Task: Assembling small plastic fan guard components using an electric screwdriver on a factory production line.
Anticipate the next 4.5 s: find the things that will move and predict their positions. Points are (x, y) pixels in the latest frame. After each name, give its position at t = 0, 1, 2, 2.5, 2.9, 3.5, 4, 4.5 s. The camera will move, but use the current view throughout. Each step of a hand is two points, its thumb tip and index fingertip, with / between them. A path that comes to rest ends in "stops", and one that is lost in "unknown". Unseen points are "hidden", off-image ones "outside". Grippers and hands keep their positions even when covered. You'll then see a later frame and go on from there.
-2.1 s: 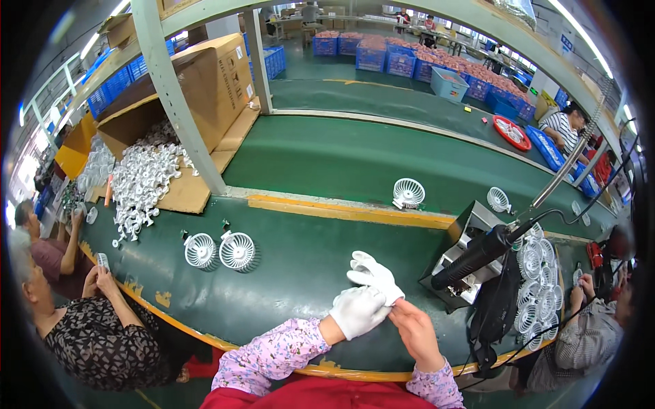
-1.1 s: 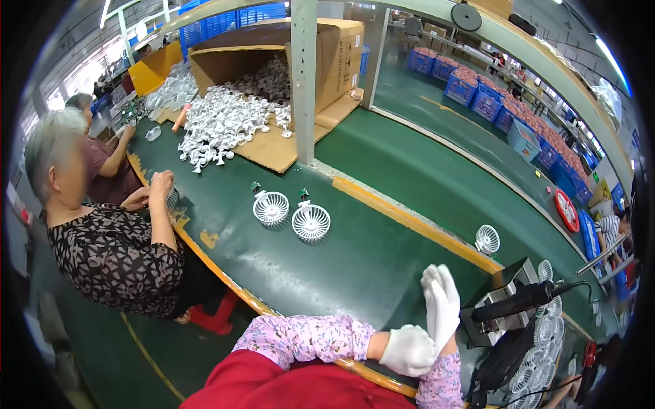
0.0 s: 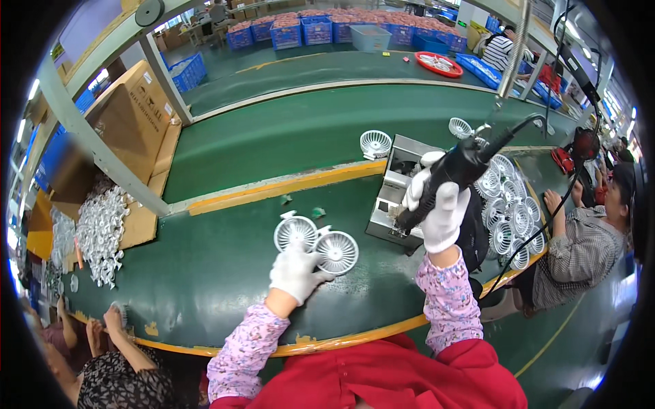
black electric screwdriver: (445, 182) (383, 216) (391, 237) (383, 236) (442, 203) (385, 233) (445, 194) (386, 238)
white round fan guard: (296, 235) (315, 238) (328, 242) (329, 244) (348, 260) (344, 260) (359, 268) (356, 269)
white round fan guard: (336, 253) (356, 257) (365, 267) (367, 270) (381, 289) (376, 292) (385, 303) (382, 308)
left hand: (327, 277)/(319, 263) (352, 283)/(340, 267) (361, 288)/(352, 274) (364, 294)/(356, 274) (371, 313)/(367, 296) (374, 314)/(367, 296) (375, 326)/(373, 306) (378, 326)/(375, 307)
right hand: (446, 186)/(423, 162) (382, 240)/(360, 211) (379, 265)/(364, 223) (382, 262)/(361, 227) (444, 228)/(422, 185) (381, 261)/(358, 225) (458, 218)/(425, 179) (384, 267)/(362, 226)

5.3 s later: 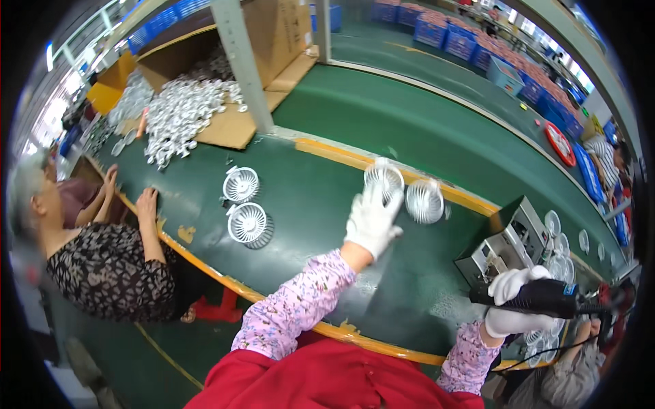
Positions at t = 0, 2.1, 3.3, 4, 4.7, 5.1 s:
black electric screwdriver: (537, 298) (487, 297) (481, 287) (521, 282) (541, 267) (493, 275)
white round fan guard: (384, 182) (459, 156) stops
white round fan guard: (425, 201) (497, 164) stops
white round fan guard: (241, 185) (410, 264) (415, 271) (424, 271) (433, 272) (431, 272)
white round fan guard: (248, 223) (436, 290) (434, 307) (437, 310) stops
left hand: (399, 234)/(400, 202) (420, 309)/(415, 298) (414, 324)/(415, 308) (413, 320)/(424, 302) (413, 322)/(416, 309) (412, 323)/(418, 309)
right hand: (548, 332)/(532, 266) (482, 320)/(469, 273) (475, 312)/(463, 267) (523, 310)/(505, 254) (541, 291)/(529, 244) (500, 295)/(476, 252)

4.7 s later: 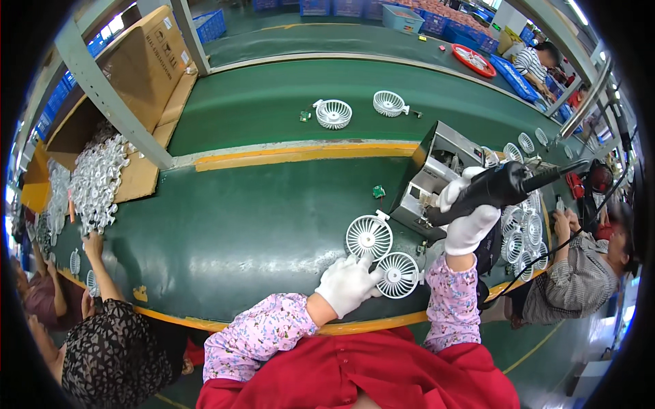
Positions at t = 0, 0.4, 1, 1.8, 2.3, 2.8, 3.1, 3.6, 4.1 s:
black electric screwdriver: (486, 191) (433, 219) (433, 215) (418, 220) (415, 218) (434, 232) (434, 235) (429, 245) (464, 198)
white round fan guard: (369, 237) (368, 238) (372, 242) (378, 251) (377, 252) (378, 251) (380, 250) (380, 251) (240, 141)
white round fan guard: (396, 275) (393, 276) (395, 280) (394, 293) (392, 292) (393, 292) (395, 292) (395, 293) (290, 130)
left hand: (376, 291)/(374, 277) (377, 293)/(376, 276) (378, 295)/(377, 280) (381, 303)/(380, 290) (381, 302)/(378, 290) (382, 304)/(382, 290) (382, 303)/(382, 291) (382, 304)/(381, 291) (252, 194)/(232, 171)
right hand: (494, 220)/(463, 170) (447, 238)/(405, 201) (440, 232)/(406, 201) (415, 253)/(392, 201) (412, 246)/(388, 203) (441, 259)/(409, 214) (437, 265)/(406, 219) (434, 259)/(396, 233) (421, 205)/(439, 182)

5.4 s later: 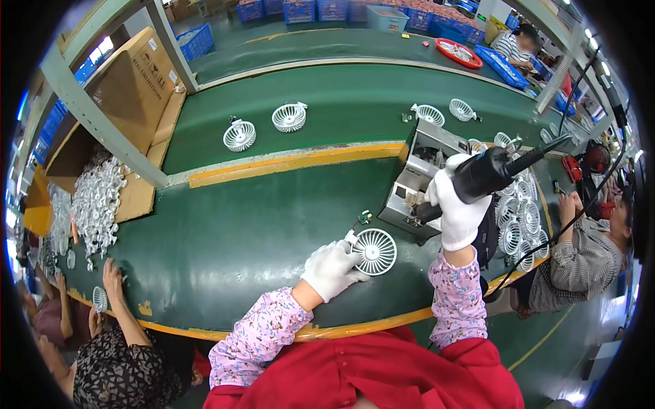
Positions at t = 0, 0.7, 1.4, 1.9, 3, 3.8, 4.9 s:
black electric screwdriver: (473, 180) (439, 204) (453, 221) (452, 223) (411, 214) (450, 207) (399, 235)
white round fan guard: (374, 252) (373, 250) (374, 252) (374, 253) (374, 252) (368, 252) (354, 254)
left hand: (365, 277)/(359, 261) (373, 267)/(370, 240) (375, 260)/(372, 250) (376, 259)/(372, 251) (377, 258)/(374, 248) (370, 277)/(358, 264) (371, 277)/(359, 264)
right hand: (433, 178)/(447, 165) (395, 210)/(411, 192) (412, 222)/(425, 201) (411, 224)/(424, 203) (374, 223)/(384, 206) (402, 208)/(423, 184) (359, 249)/(368, 226)

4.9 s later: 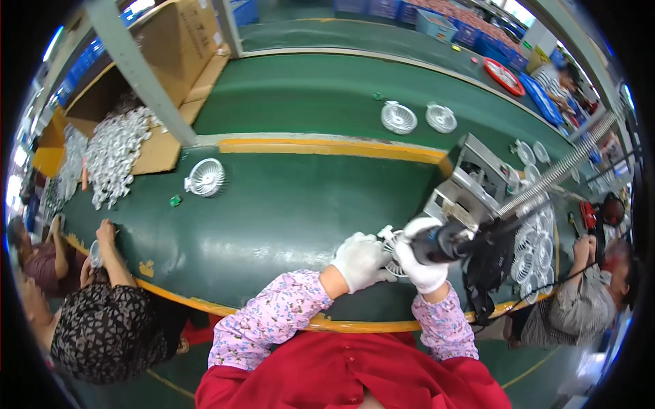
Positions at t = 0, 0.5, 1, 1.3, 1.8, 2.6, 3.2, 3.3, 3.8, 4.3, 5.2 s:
black electric screwdriver: (438, 243) (514, 208) (483, 229) (457, 224) (495, 227) (434, 231) (523, 222) (521, 215) (495, 232) (452, 229) (518, 212)
white round fan guard: (399, 254) (282, 93) stops
white round fan guard: (207, 177) (206, 175) (401, 246) (401, 245) (402, 246) (397, 246) (281, 134) (322, 94) stops
white round fan guard: hidden hidden hidden hidden (176, 205) (176, 205) (176, 205) (169, 207) (370, 215) (393, 243) (396, 247)
left hand: (393, 277)/(383, 262) (236, 184)/(213, 178) (380, 268)/(375, 254) (383, 269)/(376, 256) (384, 270)/(378, 253) (387, 270)/(378, 252) (260, 177)/(235, 165) (209, 184)/(178, 187) (353, 240)/(349, 232) (377, 269)/(379, 243) (379, 274)/(371, 255)
right hand: (395, 248)/(410, 228) (485, 194)/(502, 185) (437, 224)/(460, 209) (417, 220)/(435, 207) (446, 217)/(468, 204) (392, 229)/(409, 214) (488, 202)/(500, 191) (490, 196)/(505, 189) (448, 222)/(470, 204) (408, 224)/(428, 210) (480, 197)/(499, 190)

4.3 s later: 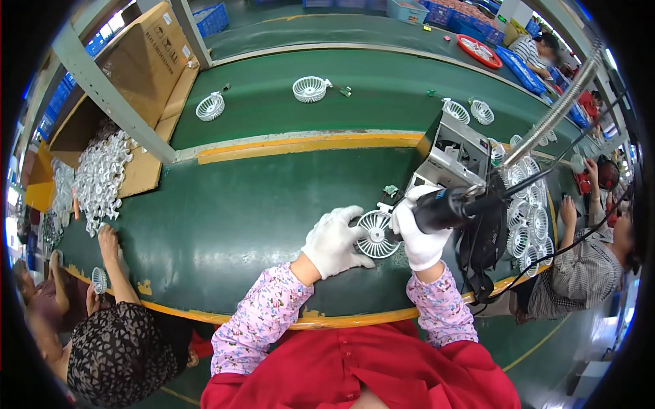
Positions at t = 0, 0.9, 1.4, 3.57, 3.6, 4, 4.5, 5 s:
black electric screwdriver: (438, 212) (504, 186) (420, 215) (439, 197) (440, 196) (428, 195) (530, 196) (536, 207)
white round fan guard: (378, 234) (382, 238) (382, 240) (202, 120) stops
left hand: (369, 261)/(367, 235) (371, 266)/(361, 248) (373, 266)/(365, 248) (371, 259)/(368, 252) (371, 259)/(368, 252) (371, 259)/(367, 253) (367, 260)/(358, 245) (366, 262)/(355, 249)
right hand: (392, 213)/(410, 195) (463, 176)/(481, 166) (373, 220)/(389, 201) (391, 204)/(407, 187) (392, 204)/(408, 186) (386, 202)/(401, 187) (492, 177)/(507, 154) (498, 179)/(517, 161)

